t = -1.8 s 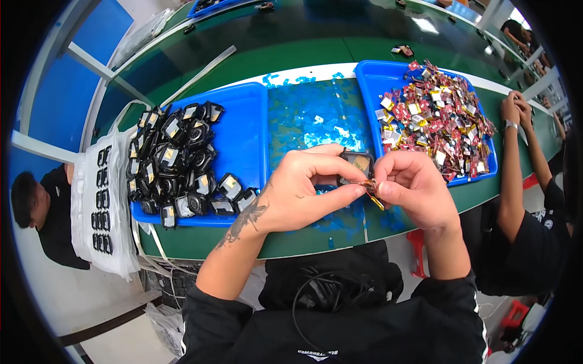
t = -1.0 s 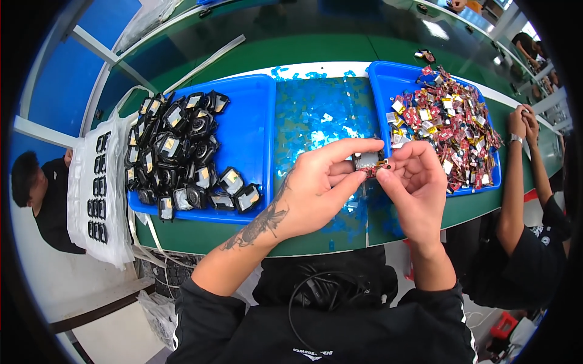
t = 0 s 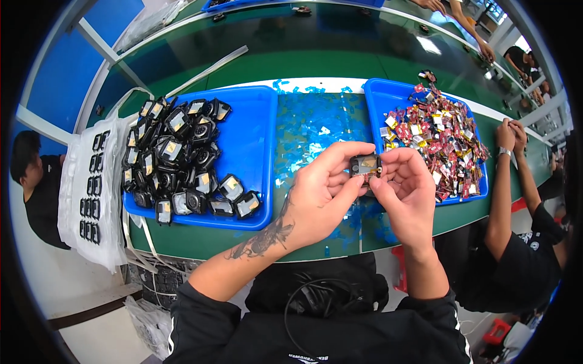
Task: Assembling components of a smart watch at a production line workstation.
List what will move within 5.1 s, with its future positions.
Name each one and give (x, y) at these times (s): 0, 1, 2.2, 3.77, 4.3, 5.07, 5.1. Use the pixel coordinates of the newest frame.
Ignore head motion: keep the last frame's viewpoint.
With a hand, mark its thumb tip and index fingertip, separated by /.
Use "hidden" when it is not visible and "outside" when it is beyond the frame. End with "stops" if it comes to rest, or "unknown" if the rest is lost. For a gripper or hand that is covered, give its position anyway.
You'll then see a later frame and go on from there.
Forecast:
black smartwatch case: (365, 167) (340, 62) stops
red circuit board with battery: (372, 176) (345, 67) stops
black smartwatch case: (247, 205) (247, 205) (313, 140) (328, 145) (345, 145) (364, 149) (364, 150)
red circuit board with battery: hidden hidden hidden (350, 148) (370, 180) (364, 183) (365, 183)
left hand: (361, 179)/(367, 146) (377, 217)/(410, 226) (310, 132)/(327, 134) (356, 166)/(355, 161) (341, 156)/(336, 118) (355, 171)/(363, 138) (355, 172)/(363, 139)
right hand: (371, 180)/(381, 158) (335, 48)/(339, 40) (336, 131)/(334, 121) (378, 170)/(373, 152) (381, 176)/(383, 165) (365, 162)/(369, 158) (365, 162)/(369, 158)

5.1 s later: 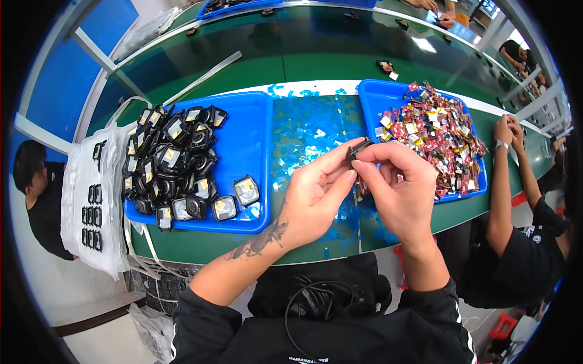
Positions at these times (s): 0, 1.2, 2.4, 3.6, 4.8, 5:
black smartwatch case: (360, 151) (358, 176) (363, 170) (382, 66) stops
red circuit board with battery: (362, 184) (373, 194) (364, 188) (376, 68) stops
black smartwatch case: (246, 190) (246, 190) (246, 190) (247, 204) (332, 158) (327, 154)
red circuit board with battery: hidden hidden hidden hidden (416, 93) (425, 106)
left hand: (353, 173)/(360, 140) (353, 194)/(355, 188) (357, 181)/(353, 133) (364, 245)/(357, 286) (341, 152)/(345, 146) (339, 149)/(337, 136)
right hand: (362, 163)/(366, 159) (375, 193)/(379, 183) (366, 178)/(386, 163) (246, 192)/(244, 175) (422, 100)/(423, 100) (431, 116)/(433, 115)

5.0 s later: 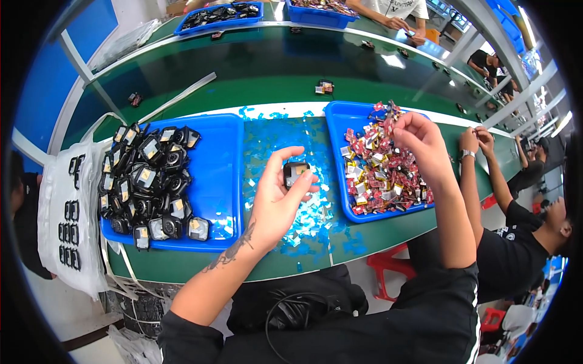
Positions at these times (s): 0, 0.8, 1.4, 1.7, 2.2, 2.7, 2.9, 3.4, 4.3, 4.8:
black smartwatch case: (297, 175) (298, 199) (311, 205) (295, 191) (295, 192) (311, 171) (321, 170) (329, 172) (340, 179) (339, 194)
red circuit board with battery: (390, 125) (323, 189) (338, 202) (321, 181) (315, 185) (302, 206) (314, 202) (323, 203) (339, 206) (339, 202)
left hand: (308, 169)/(306, 157) (326, 195)/(321, 191) (332, 205)/(329, 197) (327, 190)/(320, 189) (325, 189)/(320, 187) (309, 173)/(319, 166) (317, 181)/(326, 164) (321, 188)/(329, 162) (323, 207)/(339, 182) (330, 211)/(335, 199)
right hand: (395, 134)/(397, 133) (333, 180)/(332, 179) (337, 182)/(339, 183) (350, 163)/(342, 158) (326, 185)/(321, 175) (321, 192)/(320, 181) (328, 184)/(331, 177) (331, 184)/(332, 179) (344, 207)/(346, 197) (350, 206)/(353, 198)

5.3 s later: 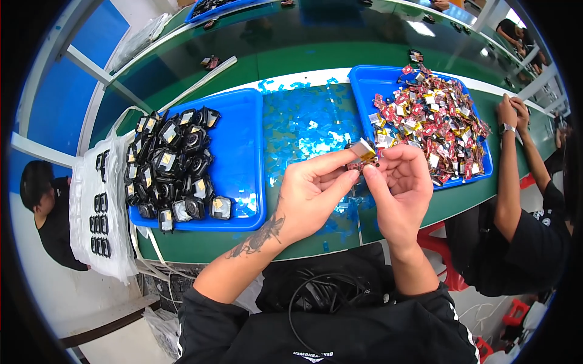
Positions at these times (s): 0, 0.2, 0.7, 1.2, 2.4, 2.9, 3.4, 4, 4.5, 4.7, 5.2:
black smartwatch case: (363, 160) (364, 162) (341, 154) (323, 55) (312, 42) stops
red circuit board with battery: (366, 155) (368, 158) (343, 155) (313, 54) (305, 38) stops
black smartwatch case: (220, 207) (220, 207) (220, 207) (220, 207) (303, 125) (317, 141) (316, 145) (332, 147) (330, 148) (332, 155) (345, 150)
red circuit board with battery: hidden hidden hidden hidden hidden hidden (410, 95) (367, 165) (361, 163) (373, 166) (353, 165)
left hand: (356, 176)/(362, 152) (355, 176)/(362, 141) (353, 171)/(345, 127) (371, 201)/(403, 206) (289, 126)/(307, 122) (321, 132)/(322, 129) (320, 137)/(319, 126) (365, 178)/(363, 166) (353, 164)/(358, 160) (359, 169)/(362, 166) (346, 160)/(347, 128)
right hand: (368, 169)/(386, 151) (371, 169)/(391, 150) (359, 165)/(374, 132) (321, 62)/(332, 48) (314, 120)/(312, 116) (400, 101)/(406, 98) (404, 104)/(406, 98) (371, 159)/(377, 151) (365, 154)/(353, 134) (376, 148)/(370, 143) (358, 155)/(353, 144)

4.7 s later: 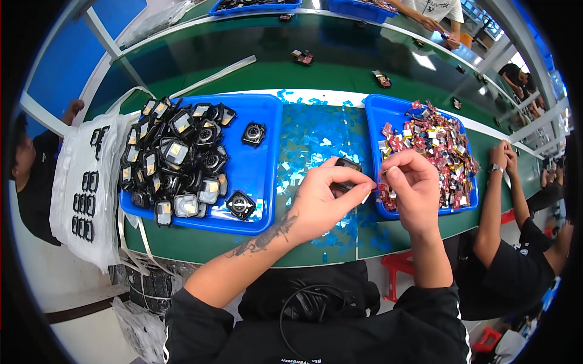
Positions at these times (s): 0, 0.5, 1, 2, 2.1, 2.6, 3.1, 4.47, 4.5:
black smartwatch case: (345, 173) (358, 170) (363, 167) (373, 179) (372, 178) (366, 168) (369, 189) (373, 200) (373, 200)
red circuit board with battery: (380, 188) (362, 185) (360, 191) (360, 205) (359, 204) (360, 198) (371, 215) (369, 196) (368, 196)
left hand: (366, 190)/(368, 186) (356, 180)/(359, 150) (357, 180)/(359, 157) (363, 191)/(371, 164) (361, 191)/(370, 165) (352, 186)/(365, 170) (361, 205)/(374, 193) (369, 208)/(378, 181) (368, 208)/(377, 180)
right hand: (386, 173)/(381, 168) (367, 176)/(365, 166) (372, 175)/(374, 165) (380, 186)/(395, 187) (377, 185)/(395, 186) (362, 209)/(387, 166) (387, 211)/(395, 192) (384, 203)/(400, 188) (384, 203)/(401, 187)

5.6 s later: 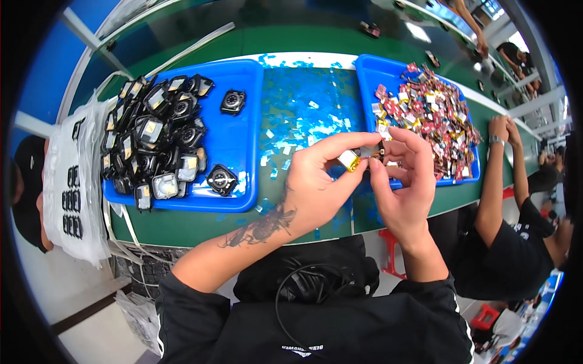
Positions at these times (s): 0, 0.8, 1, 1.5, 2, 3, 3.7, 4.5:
black smartwatch case: (369, 152) (327, 38) stops
red circuit board with battery: (355, 159) (320, 35) stops
left hand: (365, 163)/(377, 137) (389, 208)/(417, 210) (376, 224)/(395, 247) (359, 219)/(371, 242) (199, 149)/(175, 111) (200, 147)/(192, 124) (231, 136)/(204, 114) (378, 191)/(389, 179)
right hand: (372, 162)/(388, 129) (326, 31)/(328, 17) (182, 127)/(160, 93) (181, 148)/(171, 114) (393, 66)/(391, 63) (386, 76)/(387, 74) (421, 65)/(424, 63) (401, 204)/(410, 193)

